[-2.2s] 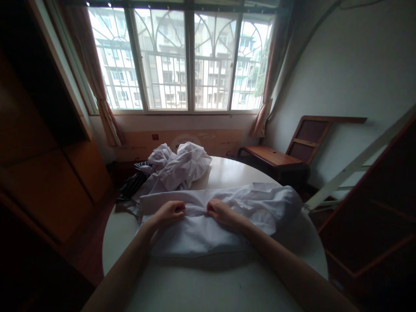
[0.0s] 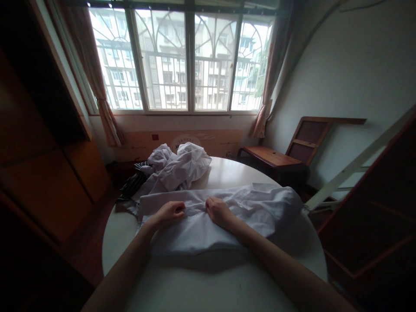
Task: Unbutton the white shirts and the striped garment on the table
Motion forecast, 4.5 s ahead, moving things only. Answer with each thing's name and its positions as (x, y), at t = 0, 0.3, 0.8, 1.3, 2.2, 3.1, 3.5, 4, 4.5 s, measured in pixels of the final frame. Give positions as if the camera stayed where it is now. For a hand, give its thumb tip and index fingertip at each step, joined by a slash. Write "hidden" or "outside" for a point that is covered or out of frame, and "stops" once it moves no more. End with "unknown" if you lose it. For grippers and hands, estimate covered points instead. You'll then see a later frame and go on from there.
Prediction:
left hand: (182, 214)/(182, 215) (182, 214)/(182, 215) (181, 214)/(182, 215) (181, 215)/(182, 215) (181, 215)/(182, 216) (207, 215)/(206, 218) stops
right hand: (208, 208)/(207, 208) (209, 209)/(207, 209) (213, 212)/(209, 212) (226, 208)/(225, 208) (238, 211)/(237, 212) (235, 208)/(235, 210) (235, 210)/(238, 211) (234, 211)/(234, 210) (239, 212)/(237, 212)

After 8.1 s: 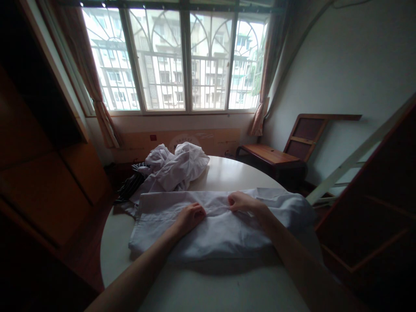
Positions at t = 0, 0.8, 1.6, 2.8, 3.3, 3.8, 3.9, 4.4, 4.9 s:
left hand: (204, 216)/(205, 218) (204, 219)/(208, 221) (205, 219)/(208, 219) (215, 239)/(219, 240) (193, 210)/(197, 200) (176, 194)/(177, 195) (174, 191)/(176, 193) (177, 193)/(179, 191) (203, 217)/(203, 213)
right hand: (234, 210)/(233, 211) (231, 209)/(229, 208) (229, 205)/(228, 207) (216, 205)/(214, 205) (214, 203)/(212, 194) (212, 203)/(211, 205) (211, 204)/(210, 200) (215, 201)/(214, 200) (215, 202)/(217, 191)

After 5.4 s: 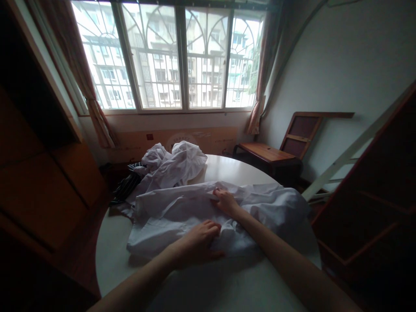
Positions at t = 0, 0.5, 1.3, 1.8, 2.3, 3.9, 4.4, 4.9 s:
white button-up shirt: (218, 218) (222, 213) (230, 213) (213, 189) (209, 200) (215, 209) (203, 229) (184, 167)
left hand: (222, 256)/(220, 243) (219, 245)/(223, 241) (217, 235)/(217, 241) (137, 187)/(136, 192) (117, 189)/(106, 184) unknown
right hand: (214, 200)/(213, 197) (223, 183)/(224, 184) (242, 181)/(240, 181) unknown

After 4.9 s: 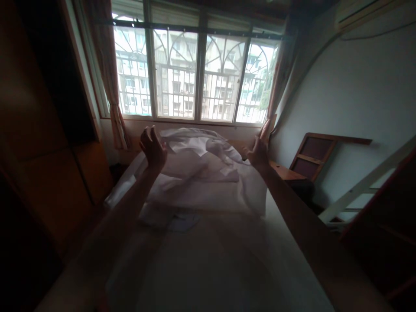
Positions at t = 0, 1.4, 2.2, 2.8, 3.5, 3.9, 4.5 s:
white button-up shirt: (198, 178) (190, 193) stops
left hand: (164, 142)/(153, 129) (222, 260)/(220, 231) unknown

